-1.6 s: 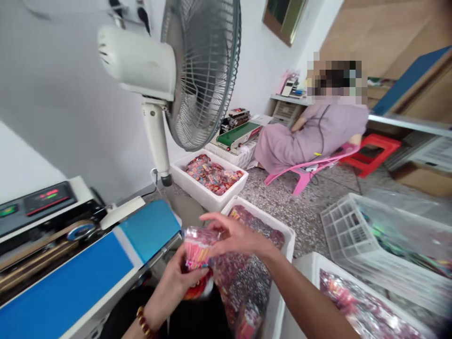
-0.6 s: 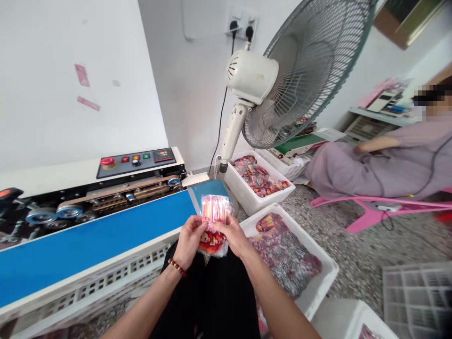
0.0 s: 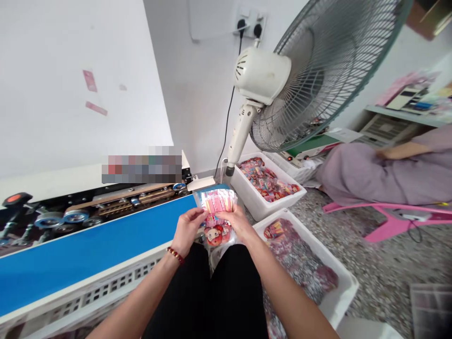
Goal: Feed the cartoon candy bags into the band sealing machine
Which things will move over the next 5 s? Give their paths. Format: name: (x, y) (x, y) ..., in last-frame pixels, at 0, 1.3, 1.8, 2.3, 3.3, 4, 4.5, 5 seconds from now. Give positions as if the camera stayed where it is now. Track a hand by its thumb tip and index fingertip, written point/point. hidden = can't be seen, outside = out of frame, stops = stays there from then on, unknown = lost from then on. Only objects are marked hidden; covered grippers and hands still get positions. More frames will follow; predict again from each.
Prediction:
bunch of pink cartoon candy bags: (218, 218) (225, 261) (248, 284) (253, 285) (219, 218) (219, 203) (210, 203) (208, 204)
pink cartoon candy bag: hidden hidden hidden hidden hidden (195, 199) (157, 218) (85, 239)
left hand: (211, 212)/(207, 214) (222, 242)/(217, 234) (254, 264)/(244, 253) (252, 253)/(247, 239) (211, 211)/(205, 214) (190, 196)/(187, 197) (157, 205)/(152, 203) (196, 195)/(194, 199)
right hand: (214, 214)/(215, 206) (222, 263)/(226, 238) (237, 288)/(245, 255) (239, 277)/(246, 252) (216, 209)/(219, 201) (213, 193)/(216, 188) (202, 195)/(204, 190) (201, 195)/(201, 192)

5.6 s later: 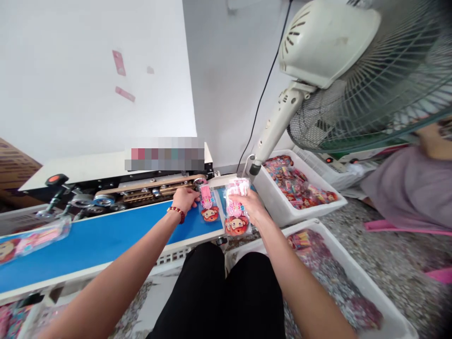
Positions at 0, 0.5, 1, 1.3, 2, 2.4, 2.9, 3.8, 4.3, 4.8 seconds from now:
bunch of pink cartoon candy bags: (237, 207) (229, 209) (233, 207) (236, 211) (233, 211) (236, 210) (229, 210) (230, 213) (228, 210) (232, 210)
pink cartoon candy bag: (208, 204) (151, 217) (151, 217) hidden hidden hidden hidden hidden hidden hidden
pink cartoon candy bag: hidden hidden (218, 208) (210, 206) (129, 224) (129, 224) (129, 224) hidden hidden hidden
pink cartoon candy bag: hidden hidden hidden hidden (222, 213) (214, 202) (161, 213) (161, 213) hidden hidden
pink and yellow cartoon candy bag: hidden hidden hidden hidden hidden hidden hidden (184, 210) (130, 222) (130, 222)
left hand: (198, 194)/(198, 199) (219, 196)/(216, 201) (211, 193)/(211, 199) (201, 190)/(202, 195) (217, 195)/(215, 200) (205, 190)/(206, 194) (199, 200)/(197, 202) (183, 198)/(177, 198) (220, 196)/(216, 199) (198, 193)/(199, 196)
right hand: (229, 197)/(231, 190) (219, 197)/(223, 190) (227, 197)/(228, 189) (229, 198)/(232, 193) (223, 199)/(224, 192) (230, 198)/(231, 193) (220, 200)/(223, 194) stops

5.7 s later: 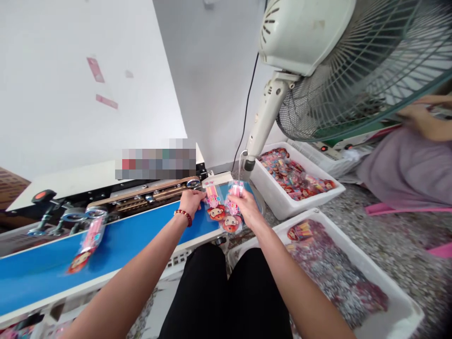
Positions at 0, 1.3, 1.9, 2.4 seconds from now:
pink cartoon candy bag: (214, 202) (40, 267) stops
left hand: (208, 192)/(205, 198) (228, 199)/(221, 201) (227, 203)/(226, 204) (219, 204)/(213, 207)

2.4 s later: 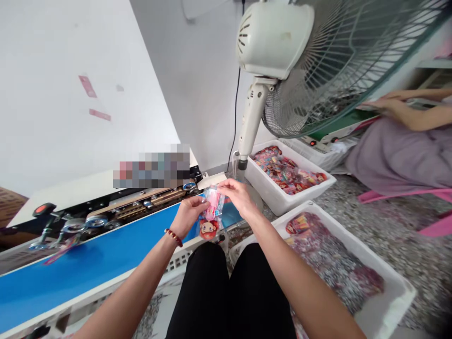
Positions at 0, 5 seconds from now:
right hand: (218, 188)/(220, 188) (299, 221)/(303, 219)

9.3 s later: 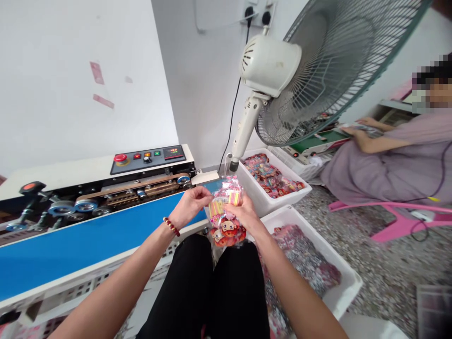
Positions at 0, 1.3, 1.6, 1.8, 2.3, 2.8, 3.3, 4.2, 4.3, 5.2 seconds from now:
bunch of yellow and pink cartoon candy bags: (226, 216) (231, 214) (228, 222) (229, 220) (231, 203) (228, 204) (220, 203) (220, 201) (220, 202) (228, 198)
yellow and pink cartoon candy bag: hidden (203, 216) (212, 210) (216, 206) (213, 196) (192, 195) (55, 232) (55, 232) (55, 232) hidden
left hand: (216, 197)/(209, 200) (197, 189)/(196, 197) (205, 183)/(202, 193) (209, 189)/(208, 192) (209, 187)/(204, 194) (183, 190)/(180, 195) (210, 192)/(208, 193) (211, 189)/(206, 192) (212, 189)/(206, 193) (206, 188)/(202, 192)
right hand: (221, 204)/(227, 193) (225, 204)/(227, 196) (224, 213)/(223, 202) (223, 209)/(223, 198) (226, 193)/(227, 188) (223, 194)/(224, 188) (216, 194)/(215, 186) (215, 194)/(217, 185) (215, 194)/(217, 184) (225, 186)/(229, 181)

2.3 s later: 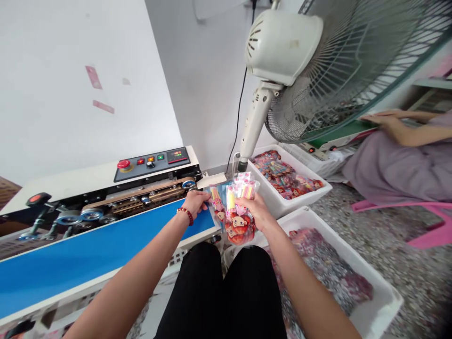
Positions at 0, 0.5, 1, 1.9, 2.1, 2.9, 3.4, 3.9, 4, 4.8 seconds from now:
bunch of yellow and pink cartoon candy bags: (240, 211) (237, 211) (227, 210) (228, 209) (228, 209) (237, 204) (233, 205) (231, 208) (231, 208) (233, 201)
yellow and pink cartoon candy bag: (218, 207) (196, 203) (43, 257) (43, 257) (43, 257) hidden hidden hidden hidden hidden
yellow and pink cartoon candy bag: hidden hidden hidden hidden hidden (216, 204) (191, 208) (133, 228) (133, 228) hidden
left hand: (216, 192)/(210, 199) (189, 195)/(186, 201) (216, 198)/(215, 199) (218, 195)/(213, 198) (219, 195)/(212, 199) (213, 192)/(209, 197) (183, 198)/(180, 200) (221, 205)/(216, 202) (222, 207)/(218, 205) (230, 209)/(229, 208)
right hand: (234, 200)/(235, 192) (230, 200)/(233, 193) (223, 201)/(222, 191) (222, 200)/(224, 189) (222, 200)/(224, 189) (233, 191)/(237, 185) (231, 194)/(235, 187) (229, 196)/(231, 190) (230, 196)/(232, 190) (229, 194)/(232, 185)

